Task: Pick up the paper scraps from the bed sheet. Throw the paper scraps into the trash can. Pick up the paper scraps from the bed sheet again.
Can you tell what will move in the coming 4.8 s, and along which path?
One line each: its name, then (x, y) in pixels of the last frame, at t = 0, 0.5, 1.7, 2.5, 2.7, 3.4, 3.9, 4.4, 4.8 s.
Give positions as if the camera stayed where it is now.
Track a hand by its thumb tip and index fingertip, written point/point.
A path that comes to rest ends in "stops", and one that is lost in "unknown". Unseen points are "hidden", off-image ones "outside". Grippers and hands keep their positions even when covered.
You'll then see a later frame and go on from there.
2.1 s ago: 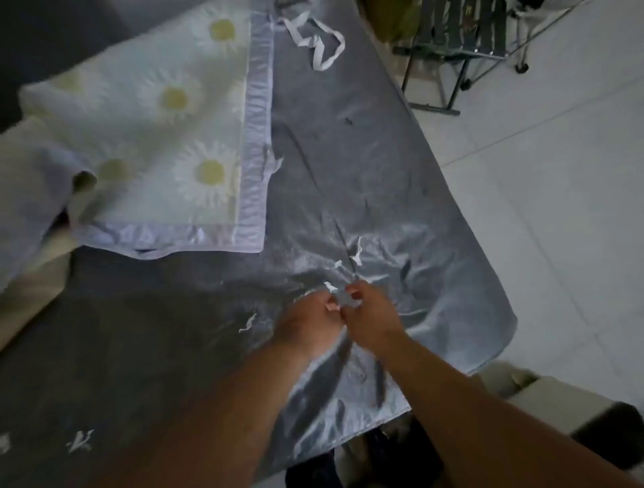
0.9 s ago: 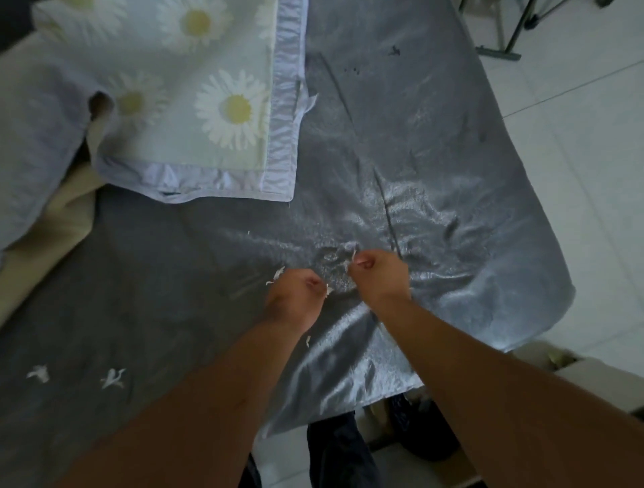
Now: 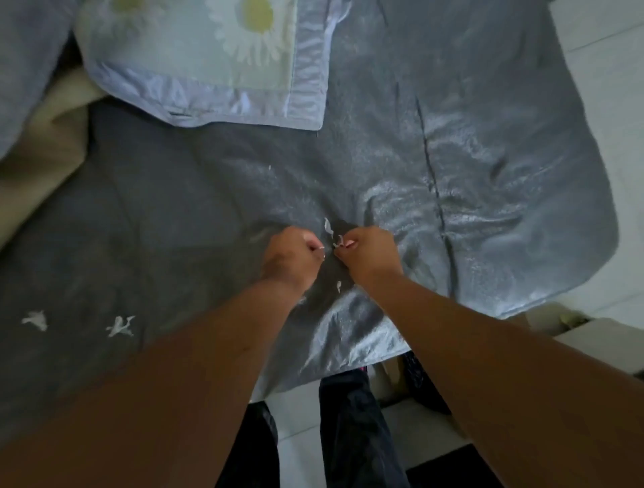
bunch of white paper scraps: (340, 242) (343, 284) (323, 278) (397, 322) (476, 362) (466, 348) hidden hidden hidden
left hand: (322, 250)/(324, 252) (323, 243)/(325, 206) (270, 294)/(269, 300) (391, 321)/(395, 335) (470, 361)/(484, 375) (464, 365)/(464, 367) (493, 376)/(498, 372) (287, 303)/(287, 313) (114, 356)/(110, 350)
right hand: (341, 248)/(341, 253) (333, 291)/(337, 278) (311, 278)/(309, 281) (392, 327)/(386, 329) (469, 370)/(459, 366) (472, 368)/(483, 365) (488, 364)/(478, 355) (286, 295)/(284, 298) (115, 353)/(116, 342)

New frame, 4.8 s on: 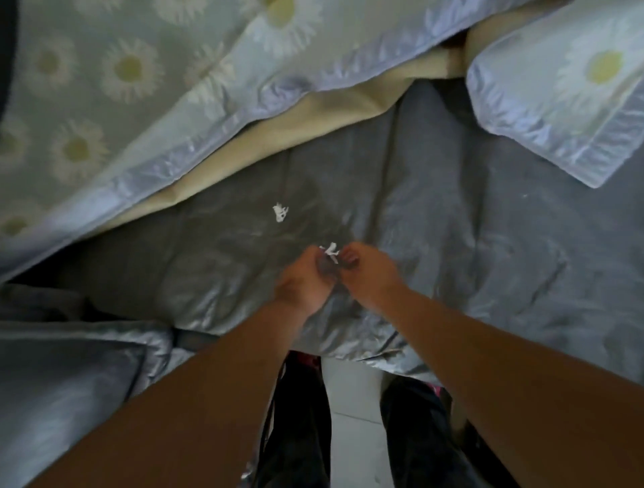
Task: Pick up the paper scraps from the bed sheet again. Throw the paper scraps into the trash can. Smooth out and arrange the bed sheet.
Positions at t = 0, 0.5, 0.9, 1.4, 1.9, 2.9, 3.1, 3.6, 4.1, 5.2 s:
twisted white paper scrap: (330, 252) (317, 247) (306, 241) (539, 372) outside hidden hidden hidden hidden hidden
crumpled white paper scrap: (280, 212) (288, 210) (304, 242) (506, 354) (590, 487) hidden hidden hidden hidden hidden
daisy-print bed sheet: (191, 80) (191, 80) (191, 80) (191, 80) (191, 80) (191, 80) (191, 80) (481, 12) (601, 47) (624, 166)
left hand: (332, 272)/(326, 265) (285, 213)/(282, 209) (303, 253)/(309, 257) (532, 375)/(536, 394) outside (626, 343)/(636, 351) (554, 234)/(553, 228) (533, 167)/(547, 121) outside outside
right hand: (338, 271)/(338, 263) (317, 247)/(313, 246) (311, 250)/(303, 246) (540, 395)/(533, 370) outside (642, 353)/(640, 350) (556, 248)/(551, 243) (577, 158)/(560, 178) outside outside

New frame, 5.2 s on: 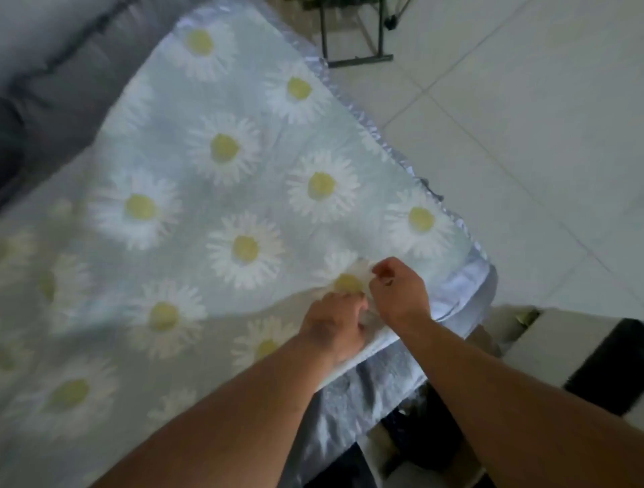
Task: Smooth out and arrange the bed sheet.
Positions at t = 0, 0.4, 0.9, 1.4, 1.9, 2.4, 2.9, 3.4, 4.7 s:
daisy-print bed sheet: (211, 241) (40, 390) outside outside (70, 435) (180, 348) (301, 293) (215, 317) outside
left hand: (363, 323)/(365, 306) outside/(159, 480) outside/(75, 482) outside outside (347, 418)/(339, 373) (445, 346)/(438, 342) (381, 361)/(386, 326) outside
right hand: (377, 285)/(370, 275) (169, 457)/(182, 471) outside/(106, 465) (109, 474)/(116, 463) outside (406, 335)/(427, 320) (488, 325)/(481, 327) (419, 321)/(424, 300) outside

